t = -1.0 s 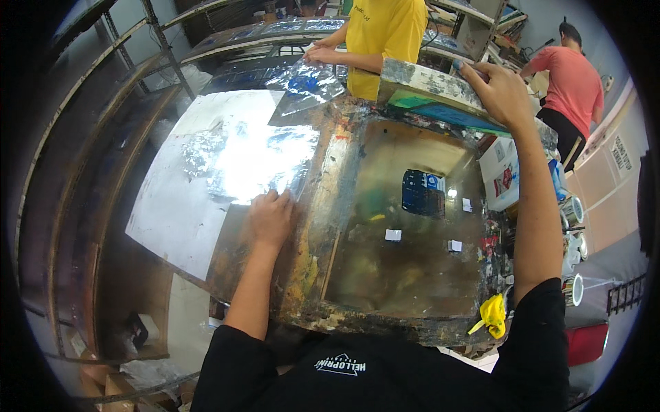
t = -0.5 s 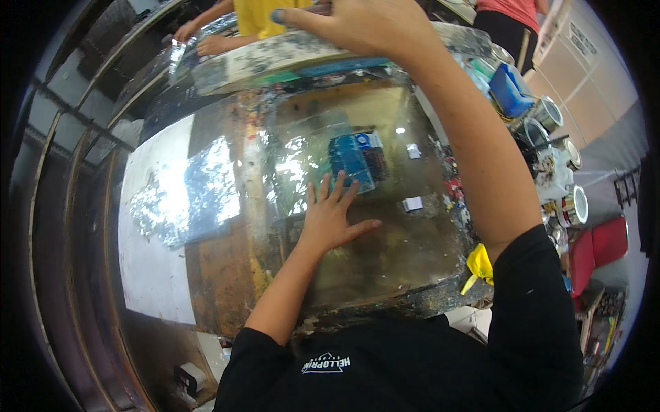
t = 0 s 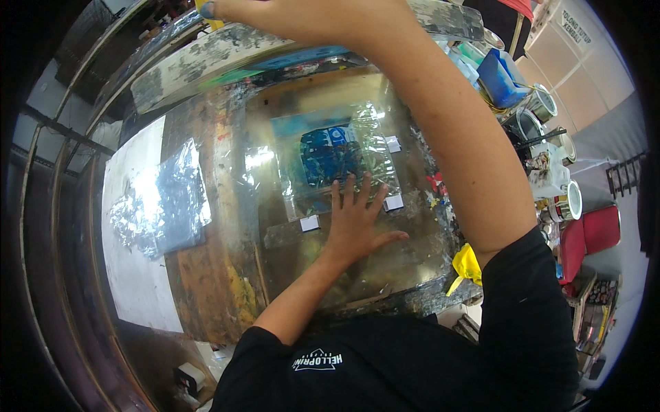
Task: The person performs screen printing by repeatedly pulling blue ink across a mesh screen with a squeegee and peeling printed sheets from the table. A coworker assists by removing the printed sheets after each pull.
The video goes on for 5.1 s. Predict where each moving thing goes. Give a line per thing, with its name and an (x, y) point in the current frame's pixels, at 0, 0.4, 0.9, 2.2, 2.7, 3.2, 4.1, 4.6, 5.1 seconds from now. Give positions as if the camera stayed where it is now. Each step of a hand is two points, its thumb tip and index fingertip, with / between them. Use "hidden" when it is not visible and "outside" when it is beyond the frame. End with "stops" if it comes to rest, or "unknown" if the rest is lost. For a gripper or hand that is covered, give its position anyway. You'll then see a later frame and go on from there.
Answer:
wooden screen printing frame: (299, 51) (315, 103) (327, 143) (330, 138) (310, 87) (289, 56) (261, 76) (281, 70) (299, 65)
wooden-handled squeegee: (281, 39) (286, 74) (340, 206) (334, 179) (288, 52) (277, 12) (303, 20) (280, 21) (272, 16)
clear plastic sheet: (335, 160) (328, 177) (328, 177) (328, 177) (328, 177) (325, 160) (170, 162) stops
clear plastic sheet: hidden hidden hidden hidden hidden hidden (175, 207) (307, 162) (332, 161)
left hand: (403, 236)/(383, 185) (248, 175)/(228, 154) (302, 241)/(266, 215) (291, 234)/(249, 209) (288, 197)/(250, 179) (287, 192)/(281, 183) (204, 213)/(192, 201) (370, 226)/(343, 175) (396, 240)/(379, 185)
right hand: (226, 7)/(297, 4) (269, 96)/(309, 68) (353, 217)/(345, 200) (338, 190)/(338, 168) (249, 71)/(306, 52) (233, 21)/(300, 11) (267, 28)/(320, 16) (244, 34)/(314, 26) (232, 29)/(306, 26)

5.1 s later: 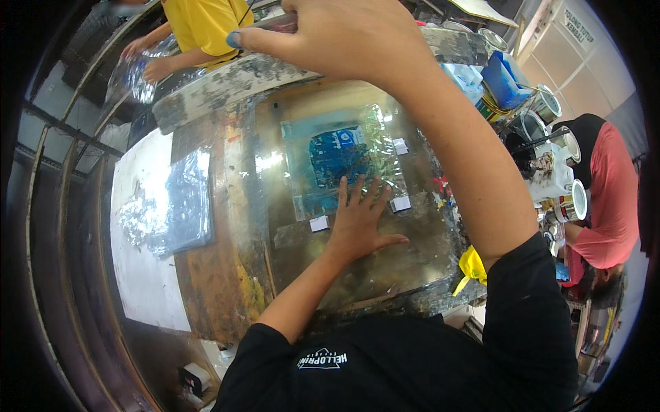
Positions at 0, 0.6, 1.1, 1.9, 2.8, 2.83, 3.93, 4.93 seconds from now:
wooden screen printing frame: (309, 70) (335, 144) (333, 145) (332, 143) (303, 88) (299, 84) (269, 88) (305, 73)
wooden-handled squeegee: (283, 23) (342, 185) (330, 160) (321, 105) (293, 39) (291, 36) (313, 33) (284, 29)
clear plastic sheet: (340, 163) hidden hidden hidden (346, 162) (347, 162) (205, 143) (205, 143)
clear plastic sheet: hidden hidden hidden hidden hidden hidden (180, 212) (329, 154)
left hand: (404, 241)/(387, 187) (307, 233)/(276, 214) (313, 246)/(275, 220) (311, 245)/(263, 217) (308, 208)/(290, 197) (310, 208)/(295, 200) (215, 235)/(204, 221) (392, 225)/(366, 172)
right hand: (245, 35)/(315, 32) (360, 194)/(349, 181) (341, 168)/(333, 153) (329, 114)/(324, 100) (256, 59)/(313, 41) (253, 53)/(310, 36) (276, 46)/(330, 37) (251, 42)/(315, 40)

